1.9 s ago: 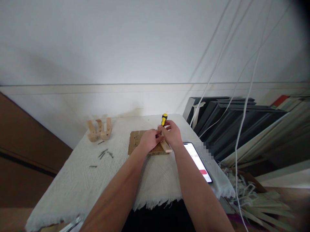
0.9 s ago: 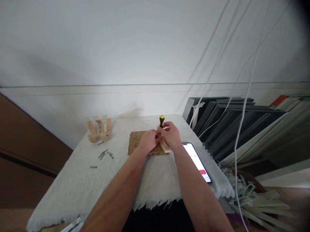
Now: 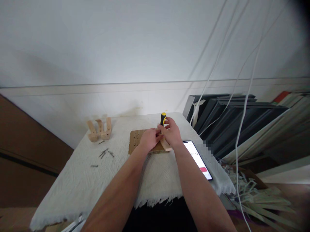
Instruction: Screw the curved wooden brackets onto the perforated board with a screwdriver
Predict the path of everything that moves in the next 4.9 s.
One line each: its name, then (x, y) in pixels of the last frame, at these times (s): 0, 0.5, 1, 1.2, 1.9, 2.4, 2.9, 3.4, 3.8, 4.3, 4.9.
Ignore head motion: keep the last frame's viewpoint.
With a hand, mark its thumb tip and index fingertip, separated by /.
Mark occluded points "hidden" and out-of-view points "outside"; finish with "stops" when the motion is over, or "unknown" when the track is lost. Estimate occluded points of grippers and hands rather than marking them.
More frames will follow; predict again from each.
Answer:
right hand: (160, 125)/(163, 119) (160, 125)/(163, 122) (161, 123)/(161, 123) (162, 123)/(161, 126) (163, 125)/(161, 123) (161, 125)/(164, 119) (161, 125)/(162, 122) (160, 125)/(162, 125) (161, 126)/(162, 124) (161, 126)/(160, 123) (160, 127)/(157, 123)

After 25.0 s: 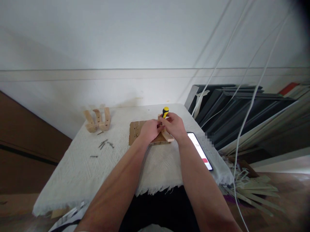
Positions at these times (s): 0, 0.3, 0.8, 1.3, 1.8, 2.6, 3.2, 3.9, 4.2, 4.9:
yellow and black screwdriver: (165, 114) (163, 112) (163, 114) (165, 115) (168, 115) (164, 115) (165, 115) (168, 112) (175, 111) hidden
right hand: (161, 118)/(161, 117) (161, 118)/(161, 115) (160, 119)/(162, 118) (160, 119)/(162, 118) (162, 117)/(161, 116) (162, 121)/(163, 123) (160, 119)/(160, 117) (163, 118)/(163, 115) (170, 111)/(169, 115) unknown

